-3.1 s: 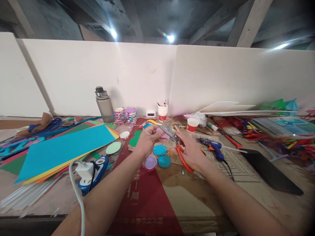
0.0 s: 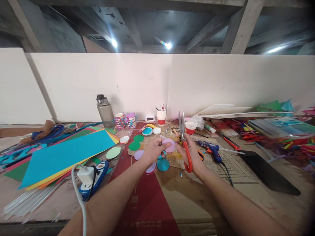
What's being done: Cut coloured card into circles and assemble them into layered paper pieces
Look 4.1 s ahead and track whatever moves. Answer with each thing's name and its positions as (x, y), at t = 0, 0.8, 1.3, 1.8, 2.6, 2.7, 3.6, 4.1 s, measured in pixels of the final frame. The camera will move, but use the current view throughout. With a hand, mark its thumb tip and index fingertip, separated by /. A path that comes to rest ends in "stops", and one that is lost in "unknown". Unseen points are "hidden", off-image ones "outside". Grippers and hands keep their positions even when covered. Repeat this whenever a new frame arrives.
red-handled scissors: (185, 142) (175, 149) (176, 149) (176, 148) (175, 150) (175, 150) (176, 147) (176, 148)
lilac card circle: (169, 145) (160, 136) (160, 136) (159, 136) (158, 139) (157, 140) (160, 135) (160, 136)
left hand: (174, 143)/(170, 146) (164, 133)/(163, 136) (163, 133)/(161, 136) (163, 133)/(160, 136) (162, 137)/(159, 140) (161, 139)/(157, 141) (164, 133)/(161, 134) (163, 133)/(160, 136)
right hand: (173, 143)/(174, 136) (168, 150)/(169, 150) (168, 149)/(170, 150) (168, 150)/(175, 153) (168, 152)/(177, 155) (167, 154)/(178, 156) (168, 148)/(168, 146) (167, 148)/(167, 147)

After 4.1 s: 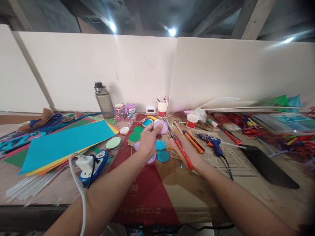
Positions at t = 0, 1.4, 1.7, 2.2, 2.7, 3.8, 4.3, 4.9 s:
red-handled scissors: (177, 140) hidden (189, 133) (186, 134) (186, 136) (183, 151) stops
lilac card circle: (161, 127) (159, 126) (168, 133) (171, 137) (170, 139) (160, 131) (160, 132) (166, 135)
turquoise card circle: (160, 146) (160, 146) (160, 146) (160, 146) (160, 146) (165, 133) (166, 133) hidden
darker teal card circle: (163, 156) (163, 156) (163, 156) (163, 156) (163, 156) (163, 156) (172, 144) (176, 137)
left hand: (164, 125)/(161, 127) (163, 122)/(160, 125) (170, 132)/(166, 135) (175, 137)/(171, 141) (174, 136)/(170, 138) (163, 129)/(160, 129) (162, 130)/(159, 131) (172, 133)/(167, 133)

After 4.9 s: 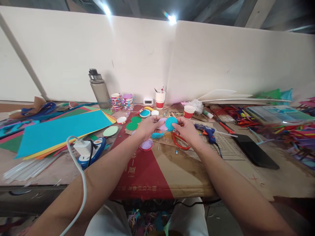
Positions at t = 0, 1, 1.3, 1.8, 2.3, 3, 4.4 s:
lilac card circle: (162, 124) (155, 118) (160, 119) (162, 121) (163, 120) (162, 120) (161, 119)
turquoise card circle: hidden (162, 118) (166, 121) stops
left hand: (168, 121)/(164, 122) (162, 116)/(157, 116) (168, 120)/(163, 118) (166, 116)/(166, 119) (168, 119)/(169, 122) stops
right hand: (171, 124)/(174, 124) (174, 122)/(177, 117) (172, 122)/(173, 119) stops

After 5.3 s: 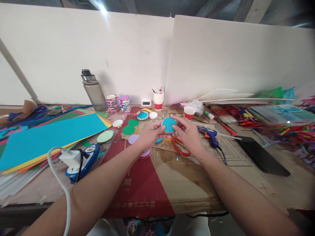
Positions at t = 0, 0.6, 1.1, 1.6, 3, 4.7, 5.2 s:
turquoise card circle: (168, 125) (167, 125) (167, 125) (167, 126) (165, 123) (172, 125) (152, 119)
darker teal card circle: (170, 125) (169, 126) (170, 125) (169, 126) (171, 124) (168, 157) (168, 157)
left hand: (170, 126)/(172, 125) (166, 124)/(169, 123) (166, 122)/(169, 125) (167, 125)/(169, 121) (164, 120)/(168, 121) (165, 124)/(165, 127) (153, 116)/(152, 116)
right hand: (173, 126)/(170, 117) (171, 126)/(168, 117) (166, 133)/(166, 117) (165, 133)/(166, 117) (168, 130)/(169, 117) (167, 129)/(170, 119) (162, 132)/(163, 124)

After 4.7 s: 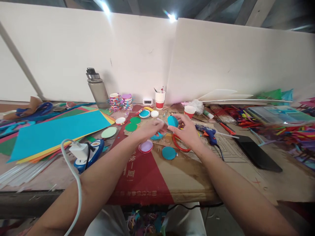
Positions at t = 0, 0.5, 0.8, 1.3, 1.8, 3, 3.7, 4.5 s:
turquoise card circle: (173, 123) (154, 116) (150, 116) (150, 116) (161, 118) (165, 117) stops
pale-edged backing disc: hidden (156, 135) (155, 135) (161, 126) (165, 121) stops
left hand: (167, 121)/(167, 124) (155, 114)/(154, 114) (154, 114)/(152, 112) (151, 114)/(151, 113) (163, 115)/(161, 116) (165, 117)/(163, 122) (168, 118)/(164, 121) (167, 118)/(164, 123)
right hand: (168, 127)/(171, 117) (163, 129)/(164, 121) (156, 135)/(159, 125) (157, 133)/(157, 119) (168, 117)/(166, 115) (168, 118)/(168, 118) (168, 118)/(169, 118) (167, 118)/(169, 121)

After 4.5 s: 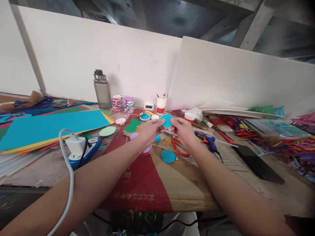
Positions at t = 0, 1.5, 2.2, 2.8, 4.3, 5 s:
red-handled scissors: (178, 144) (177, 140) (176, 128) (176, 129) stops
turquoise card circle: (167, 121) (158, 119) (159, 115) stops
pale-edged backing disc: (167, 121) (158, 119) (159, 115) stops
left hand: (169, 120)/(165, 125) (162, 117)/(158, 118) (163, 113)/(158, 114) (164, 114)/(161, 114) stops
right hand: (169, 119)/(170, 123) (179, 143)/(180, 130) (169, 131)/(169, 131) (169, 128)/(171, 134) (168, 132)/(173, 136) (168, 134)/(174, 136)

